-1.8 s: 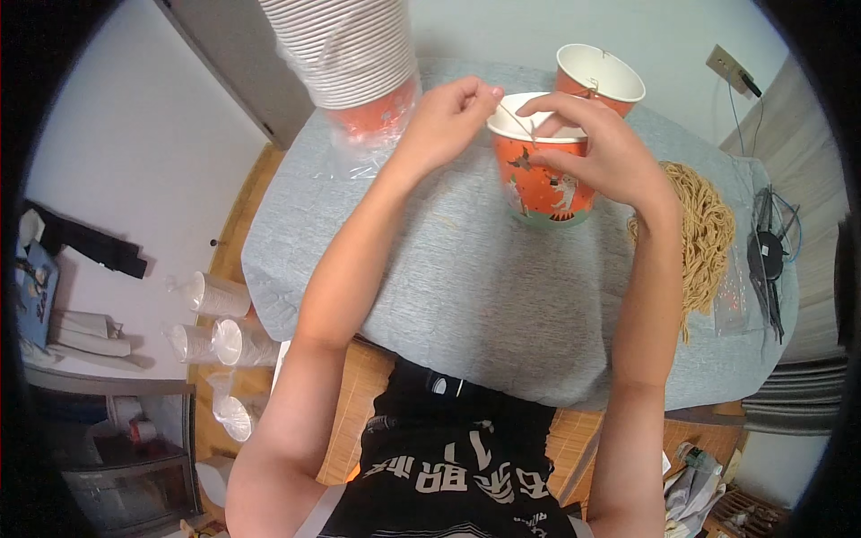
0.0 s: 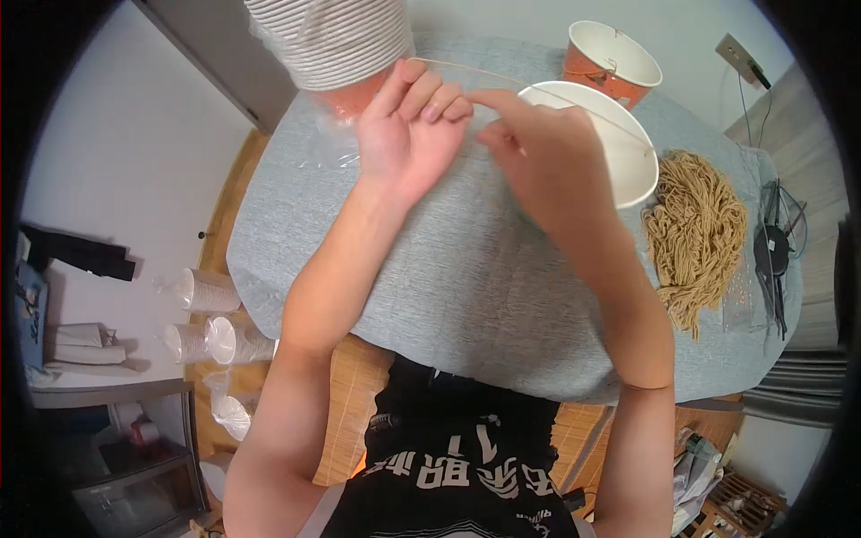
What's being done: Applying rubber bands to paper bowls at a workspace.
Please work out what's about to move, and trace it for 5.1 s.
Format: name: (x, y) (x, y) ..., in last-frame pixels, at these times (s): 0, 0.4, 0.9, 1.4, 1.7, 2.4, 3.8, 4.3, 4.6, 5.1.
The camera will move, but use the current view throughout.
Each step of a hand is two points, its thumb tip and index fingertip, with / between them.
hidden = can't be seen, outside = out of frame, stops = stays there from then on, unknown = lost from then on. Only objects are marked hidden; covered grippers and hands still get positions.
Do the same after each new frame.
orange paper bowl: (599, 148) (552, 162) (544, 159) (553, 152) (554, 154) (551, 154) (567, 117) (557, 105) (569, 108) (571, 109)
tan string: (531, 85) (514, 100) (516, 108) (502, 101) (507, 103) (517, 99) (540, 89) (538, 80) (546, 79) (548, 78)
left hand: (403, 61)/(406, 80) (493, 117)/(486, 67) (509, 117)/(507, 104) (492, 142)/(492, 137) (495, 148)/(496, 140) (514, 152)/(510, 144) (519, 141)/(517, 135) (531, 144)/(528, 140) (527, 128)/(526, 118) (531, 133)/(528, 130)
right hand: (481, 143)/(476, 106) (525, 123)/(519, 112) (535, 109)/(538, 95) (562, 134)/(551, 123) (558, 146)/(545, 133) (547, 147)/(539, 130) (522, 159)/(524, 153) (544, 143)/(539, 155) (542, 140)/(532, 144) (544, 150)/(524, 141)

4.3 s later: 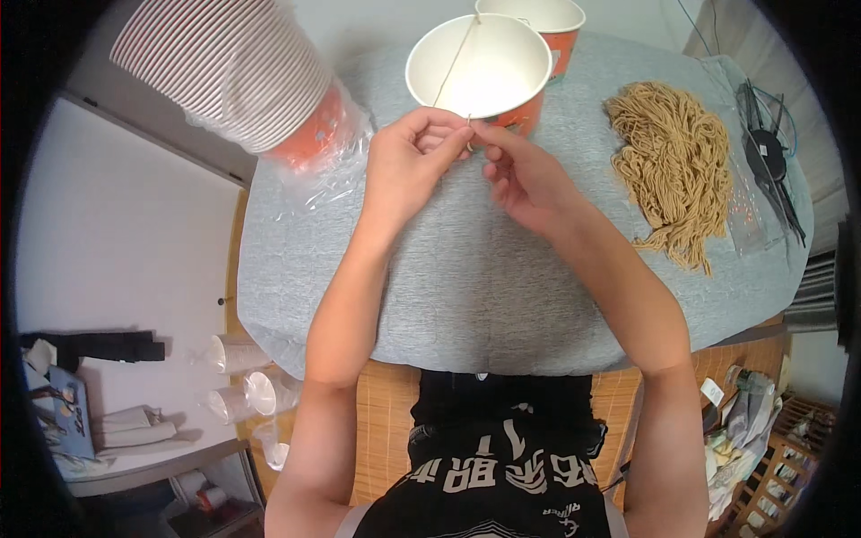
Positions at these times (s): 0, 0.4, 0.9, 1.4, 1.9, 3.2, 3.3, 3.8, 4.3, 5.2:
orange paper bowl: (480, 83) (493, 82) (496, 82) (495, 85) (493, 88) (488, 98) (487, 98) (491, 97) (484, 97) (481, 96)
left hand: (467, 131)/(465, 127) (458, 117)/(453, 108) (464, 121)/(461, 118) (457, 120)/(453, 116) (468, 122)/(464, 118) (469, 138)/(462, 126) (469, 137)/(463, 126) (456, 135)/(451, 134) (454, 138)/(452, 136) (448, 129)/(445, 127)
right hand: (480, 125)/(480, 138) (477, 123)/(472, 130) (481, 132)/(464, 130) (479, 136)/(471, 130) (489, 134)/(498, 127) (494, 127)/(490, 120) (494, 122)/(487, 116) (494, 164)/(488, 150) (473, 144)/(458, 139) (476, 138)/(462, 140)

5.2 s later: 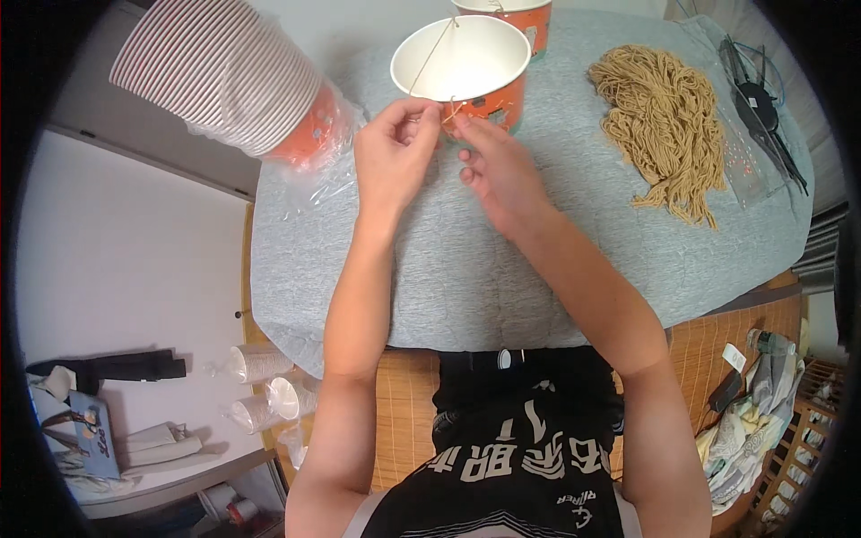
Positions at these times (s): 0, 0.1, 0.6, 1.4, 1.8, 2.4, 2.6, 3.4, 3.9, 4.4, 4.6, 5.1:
orange paper bowl: (463, 77) (463, 76) (471, 84) (468, 87) (461, 87) (433, 102) (438, 99) (441, 97) (442, 92) (465, 92) (464, 59) outside
tan string: (426, 62) (426, 61) (438, 62) (442, 68) (446, 70) (403, 81) (405, 77) (412, 74) (393, 62) (448, 113) (445, 59) outside
left hand: (436, 111)/(434, 110) (441, 109)/(438, 109) (448, 111)/(448, 110) (461, 123)/(456, 117) (440, 119)/(433, 116) (435, 120)/(430, 114) (436, 122)/(428, 112) (393, 108)/(390, 105) (374, 77)/(366, 64) (414, 112)/(410, 111) (422, 110)/(410, 82) (415, 108)/(406, 80)
right hand: (463, 117)/(451, 121) (457, 119)/(446, 122) (462, 124)/(469, 116) (479, 119)/(468, 112) (461, 124)/(453, 111) (457, 108)/(458, 111) (452, 105)/(452, 112) (434, 118)/(424, 113) (438, 132)/(450, 129) (503, 120)/(498, 102) (517, 48)/(503, 21) outside

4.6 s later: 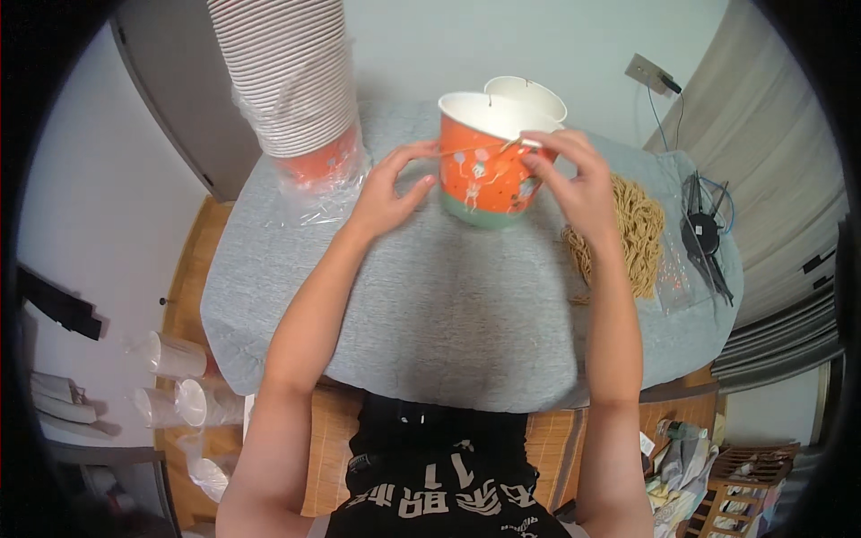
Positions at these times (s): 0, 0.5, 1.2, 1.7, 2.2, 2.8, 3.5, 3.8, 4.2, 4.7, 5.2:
orange paper bowl: (495, 159) (544, 65) (522, 109) stops
tan string: (478, 151) (532, 51) (500, 104) (504, 108) stops
orange paper bowl: hidden hidden outside outside outside outside outside (471, 125) (453, 171) (442, 168) (443, 160)
left hand: (430, 179)/(430, 151) (423, 174)/(426, 148) (420, 180)/(426, 164) (424, 193)/(430, 179) (369, 140)/(364, 121) outside unknown
right hand: (529, 160)/(528, 136) (561, 65)/(559, 52) (518, 125)/(507, 103) (533, 108)/(515, 86) (583, 450)/(596, 449) outside (639, 156)/(666, 79) (502, 188)/(524, 129) (454, 240)/(499, 188) (559, 212)/(561, 196) (630, 215)/(636, 211)

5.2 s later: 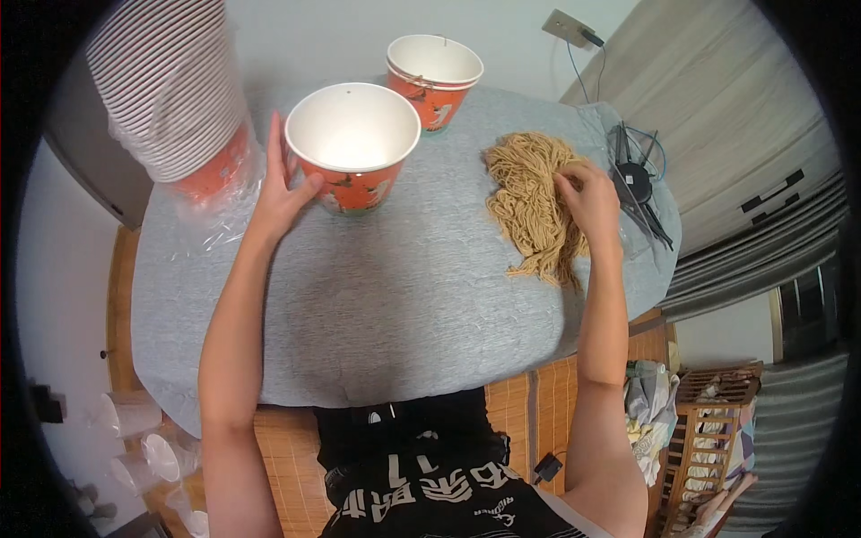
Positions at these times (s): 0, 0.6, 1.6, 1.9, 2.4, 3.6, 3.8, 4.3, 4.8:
tan string: hidden (367, 222) (314, 182) (307, 178) (285, 227) (332, 210) (338, 212) (289, 224) (280, 232)
left hand: (322, 170)/(278, 114) (339, 252)/(304, 154) (218, 159)/(224, 185) (191, 163)/(203, 177) (409, 261)/(419, 220) (361, 210)/(358, 202) (360, 211)/(358, 204) (394, 248)/(394, 208) (377, 230)/(374, 218)
right hand: (563, 177)/(568, 172) (404, 214)/(398, 202) (398, 205)/(396, 210) (411, 198)/(406, 199) (390, 254)/(382, 244) (392, 211)/(388, 190) (397, 208)/(390, 200) (385, 243)/(381, 233) (390, 221)/(388, 221)

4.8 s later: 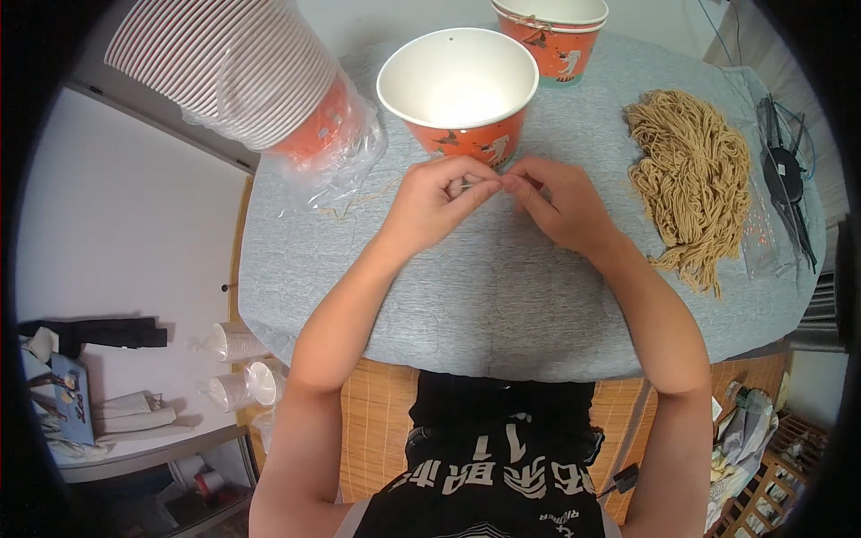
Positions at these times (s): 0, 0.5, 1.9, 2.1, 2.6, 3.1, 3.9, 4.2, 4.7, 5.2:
left hand: (495, 194)/(492, 180) (485, 179)/(483, 173) (488, 190)/(484, 176) (489, 192)/(485, 178) (491, 200)/(493, 186) (490, 204)/(496, 192) (489, 193)/(492, 180) stops
right hand: (508, 185)/(508, 185) (506, 190)/(505, 163) (512, 188)/(507, 167) (512, 188)/(510, 176) (514, 196)/(514, 192) (506, 186)/(508, 207) (506, 170)/(513, 207) stops

